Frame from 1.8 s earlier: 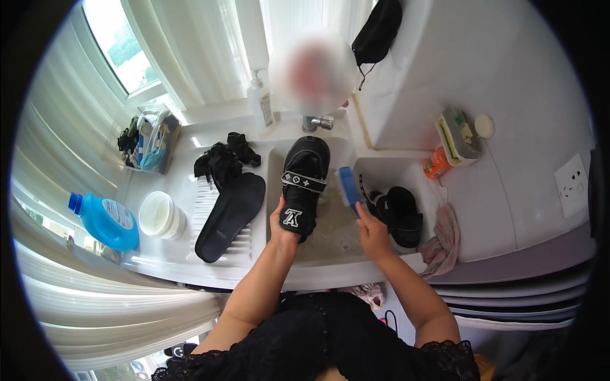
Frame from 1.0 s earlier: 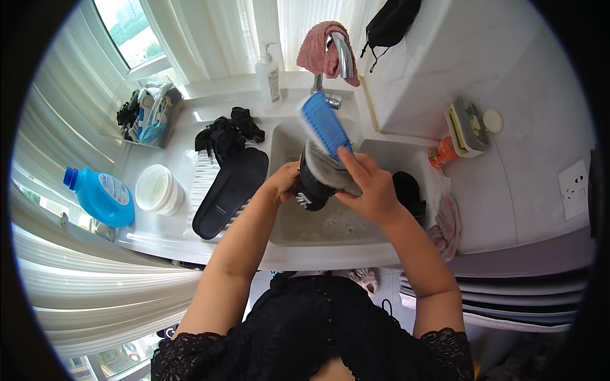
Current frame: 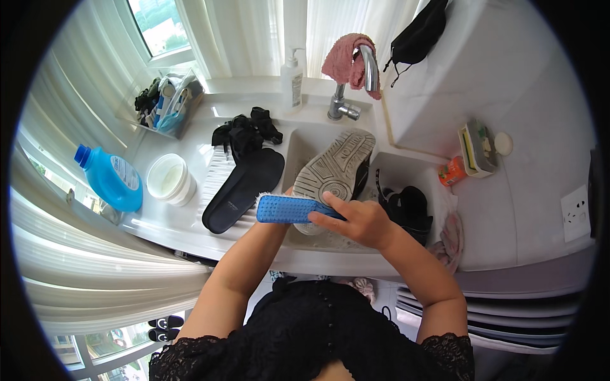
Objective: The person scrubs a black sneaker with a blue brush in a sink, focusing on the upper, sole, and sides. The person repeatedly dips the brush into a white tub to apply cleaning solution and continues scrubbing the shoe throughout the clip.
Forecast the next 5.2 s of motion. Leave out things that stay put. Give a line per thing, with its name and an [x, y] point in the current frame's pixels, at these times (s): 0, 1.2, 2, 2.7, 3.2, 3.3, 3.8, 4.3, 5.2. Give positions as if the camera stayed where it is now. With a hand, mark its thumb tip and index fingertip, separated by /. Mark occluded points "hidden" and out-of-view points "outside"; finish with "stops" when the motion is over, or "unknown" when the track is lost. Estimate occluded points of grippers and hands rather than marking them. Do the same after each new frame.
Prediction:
black sneaker with white markings: [334, 176] [310, 209] stops
blue scrub brush: [294, 211] [319, 198] [315, 190] [323, 180] [326, 188] [321, 203] [328, 195] [338, 193] [326, 201]
left hand: [314, 161]/[337, 168] [299, 215]/[288, 197] [303, 217]/[296, 197] stops
right hand: [336, 216]/[314, 213] [334, 216]/[328, 205] [328, 210]/[322, 196] [329, 197]/[327, 186] [333, 204]/[331, 193] [334, 216]/[328, 202] [338, 216]/[334, 201] [347, 214]/[346, 203] [338, 224]/[333, 208]

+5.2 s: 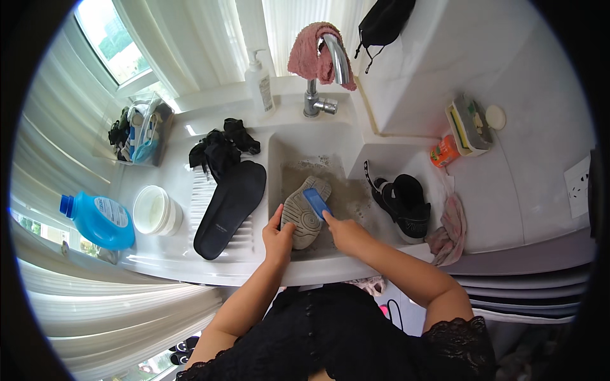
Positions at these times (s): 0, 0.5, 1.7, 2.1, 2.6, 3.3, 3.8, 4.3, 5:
black sneaker with white markings: [305, 213] [306, 217] [306, 209] [307, 210] [309, 210] [310, 217] [324, 197] [311, 176] [321, 203]
blue scrub brush: [317, 204] [315, 189] [305, 207] [310, 202] [328, 188] [324, 173] [332, 144] [328, 132] [333, 219]
left hand: [293, 224]/[285, 205] [295, 226]/[289, 205] [293, 221]/[285, 202] [292, 220]/[285, 202] [292, 221]/[286, 203] [276, 198]/[282, 194] [318, 176]/[298, 165] [309, 204]/[311, 171] [308, 180]/[302, 182]
right hand: [334, 226]/[326, 209] [332, 204]/[326, 192] [329, 231]/[320, 214] [330, 227]/[322, 210] [335, 213]/[328, 197] [332, 220]/[339, 176] [327, 177]/[340, 144] [322, 152]/[334, 133] [349, 236]/[342, 220]

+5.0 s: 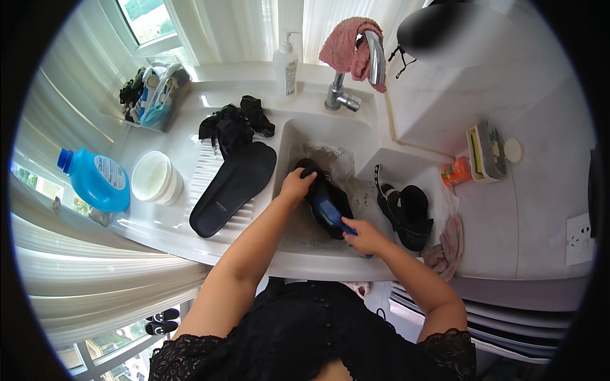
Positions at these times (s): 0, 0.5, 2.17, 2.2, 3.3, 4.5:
black sneaker with white markings: [324, 198] [322, 201] [321, 186] [322, 186] [322, 192] [321, 159]
blue scrub brush: [334, 216] [330, 207] hidden hidden hidden [381, 201]
left hand: [315, 173]/[308, 174] [313, 179]/[302, 181] [312, 182]/[292, 180] [314, 184]/[295, 182] [303, 181]/[325, 186] [325, 199]/[299, 166]
right hand: [347, 236]/[342, 219] [345, 216]/[339, 209] [328, 206]/[329, 211] [330, 207]/[332, 210] [348, 196]/[344, 194] [405, 236]/[402, 220]

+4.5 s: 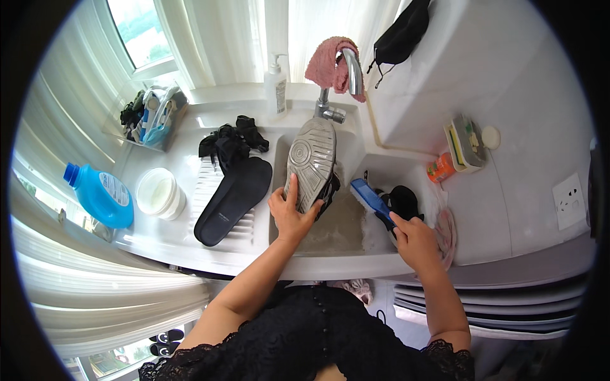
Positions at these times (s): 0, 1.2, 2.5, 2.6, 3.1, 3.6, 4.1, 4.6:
black sneaker with white markings: [313, 167] [319, 211] [282, 220] [282, 220] [282, 220] [317, 209] [316, 199] [311, 176]
blue scrub brush: [371, 200] [343, 185] [158, 186] [160, 190] [180, 172] [339, 165] [354, 185] [347, 183]
left hand: [319, 204]/[294, 175] [311, 205]/[308, 213] [153, 205]/[148, 202] [156, 204]/[149, 200] [148, 204]/[144, 202] [318, 210]/[305, 211] [316, 212]/[296, 205] [308, 200]/[287, 174]
right hand: [397, 230]/[392, 216] [366, 213]/[364, 198] [182, 182]/[178, 178] [180, 185]/[178, 182] [212, 163]/[208, 165] [373, 186]/[362, 182] [384, 212]/[375, 205] [375, 221]/[375, 205]

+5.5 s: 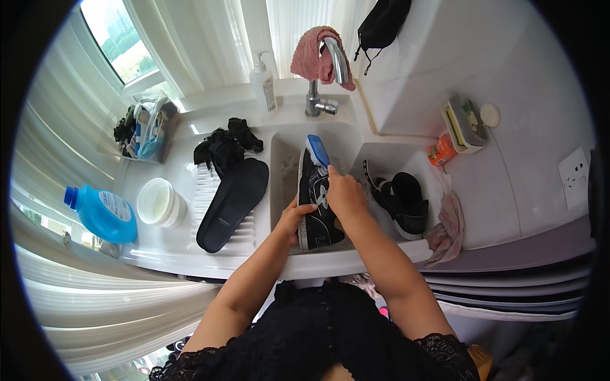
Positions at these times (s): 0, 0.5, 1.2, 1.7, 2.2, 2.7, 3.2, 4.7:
black sneaker with white markings: [316, 200] [308, 196] [311, 195] [311, 196] [317, 198] [318, 192] [312, 190] [250, 212]
blue scrub brush: [319, 154] [315, 182] [313, 150] [311, 184] [319, 162] [327, 132] [340, 153] [303, 159]
left hand: [313, 208]/[312, 193] [307, 205]/[303, 186] [311, 205]/[308, 188] [309, 207]/[295, 184] [314, 210]/[302, 184] [310, 210]/[310, 190] [296, 210]/[310, 197] [234, 211]/[227, 195]
right hand: [329, 190]/[329, 176] [329, 212]/[327, 199] [330, 186]/[326, 169] [336, 220]/[326, 199] [343, 202]/[334, 181] [342, 168]/[339, 154] [362, 182]/[361, 168] [321, 194]/[321, 176]

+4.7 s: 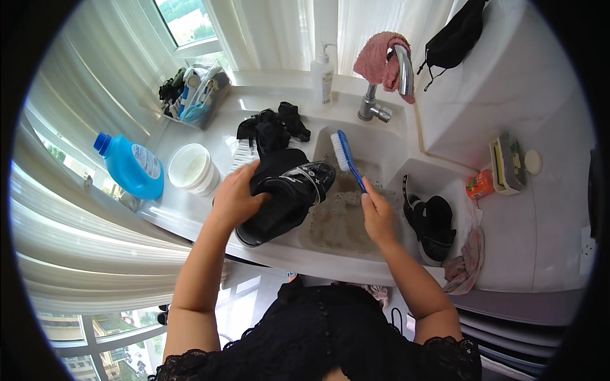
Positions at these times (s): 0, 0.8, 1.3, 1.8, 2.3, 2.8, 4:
black sneaker with white markings: [284, 200] [278, 192] [283, 194] [284, 191] [287, 186] [281, 189] [286, 198]
blue scrub brush: [347, 159] [317, 166] [329, 209] [332, 190] [335, 178] [329, 179] [319, 194]
left hand: [267, 195]/[263, 177] [294, 209]/[279, 210] [298, 214]/[284, 211] [296, 214]/[281, 210] [294, 212]/[280, 207] [292, 214]/[280, 208] [291, 230]/[277, 217]
right hand: [357, 199]/[361, 181] [332, 212]/[331, 192] [323, 239]/[333, 224] [318, 226]/[328, 210] [322, 213]/[330, 199] [337, 218]/[339, 195] [338, 237]/[333, 217]

